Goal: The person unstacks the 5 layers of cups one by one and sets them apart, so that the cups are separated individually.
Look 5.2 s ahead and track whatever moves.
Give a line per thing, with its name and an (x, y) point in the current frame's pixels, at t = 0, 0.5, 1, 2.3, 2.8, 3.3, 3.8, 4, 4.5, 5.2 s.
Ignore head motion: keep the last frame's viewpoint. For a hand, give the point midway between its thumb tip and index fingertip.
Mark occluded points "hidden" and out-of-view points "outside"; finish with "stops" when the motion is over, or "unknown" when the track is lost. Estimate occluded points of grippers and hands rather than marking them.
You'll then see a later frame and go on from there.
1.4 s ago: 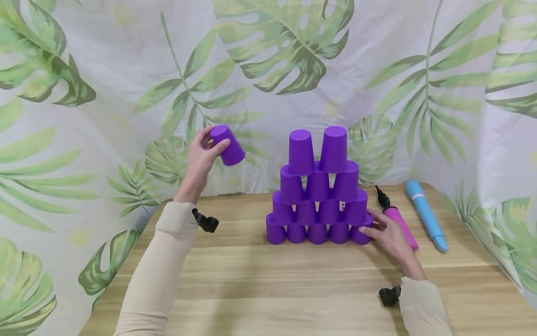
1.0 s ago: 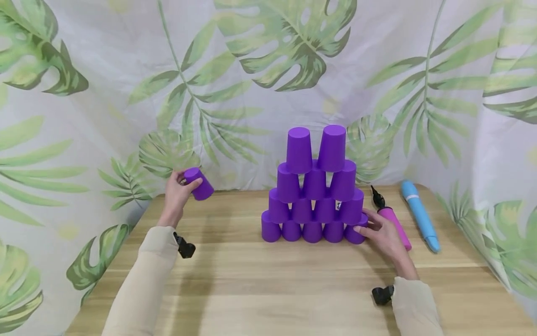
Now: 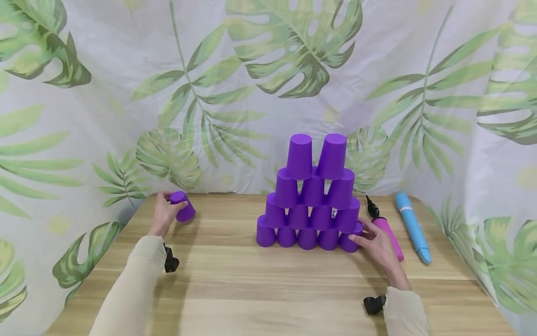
purple plastic cup: (300, 156) (300, 156) (300, 156) (300, 156) (300, 156) (300, 155) (298, 155) (295, 150) (261, 145) (218, 180)
left hand: (171, 197) (173, 200) (172, 202) (203, 160) (282, 134) (290, 142) (291, 145) (284, 141) (250, 136) (210, 173)

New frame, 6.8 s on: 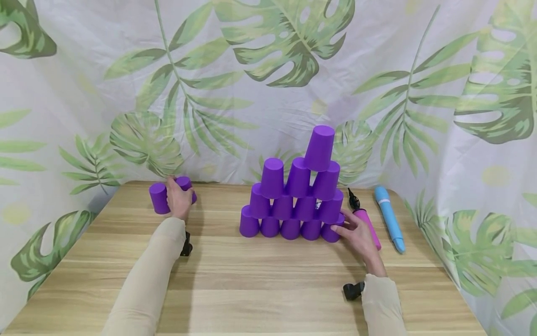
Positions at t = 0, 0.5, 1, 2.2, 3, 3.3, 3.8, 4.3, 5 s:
purple plastic cup: (319, 148) (319, 148) (319, 148) (320, 148) (289, 150) (245, 163) (201, 185) (190, 195) (186, 201)
left hand: (175, 182) (177, 177) (225, 134) (312, 138) (279, 143) (236, 157) (191, 179) (180, 189) (175, 195)

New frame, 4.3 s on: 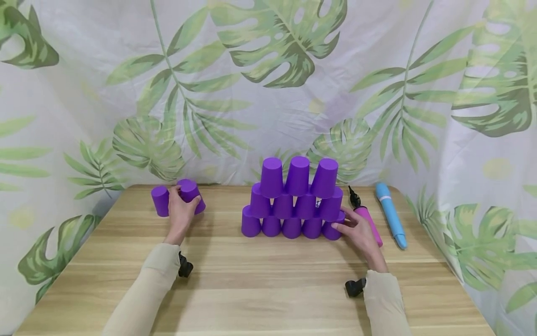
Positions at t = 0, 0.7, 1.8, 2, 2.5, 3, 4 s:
purple plastic cup: (272, 177) (272, 177) (272, 177) (272, 177) (272, 177) (270, 175) (239, 171)
left hand: (181, 191) (177, 197) (188, 184) (205, 172) (251, 161) (262, 166) (226, 163)

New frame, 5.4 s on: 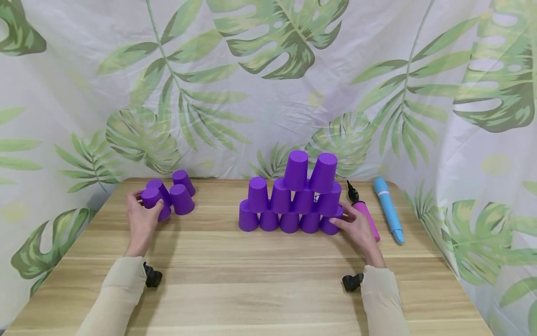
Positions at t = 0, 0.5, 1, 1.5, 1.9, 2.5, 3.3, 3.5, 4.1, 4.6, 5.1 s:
purple plastic cup: (296, 170) (296, 170) (296, 170) (296, 170) (296, 170) (296, 170) (296, 168) (296, 168) (281, 166) (244, 171) (206, 180)
left hand: (143, 195) (145, 197) (144, 198) (144, 199) (165, 175) (274, 156) (287, 162) (287, 162) (273, 161) (236, 167) (197, 177)

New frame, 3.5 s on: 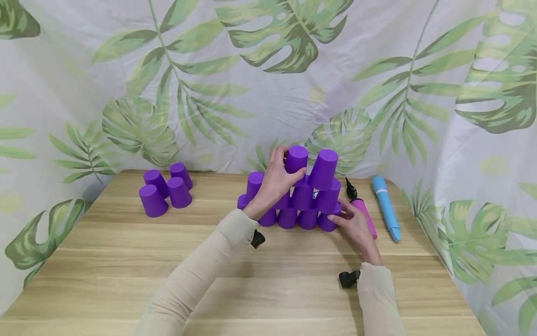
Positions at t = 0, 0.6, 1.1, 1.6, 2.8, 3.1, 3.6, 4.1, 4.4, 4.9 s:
purple plastic cup: (296, 164) (281, 162) (243, 166) (204, 175) (175, 205) (173, 207) stops
left hand: (288, 158) (274, 158) (236, 163) (196, 171) (165, 200) (162, 203) (161, 204) (180, 187) (243, 171) (307, 157)

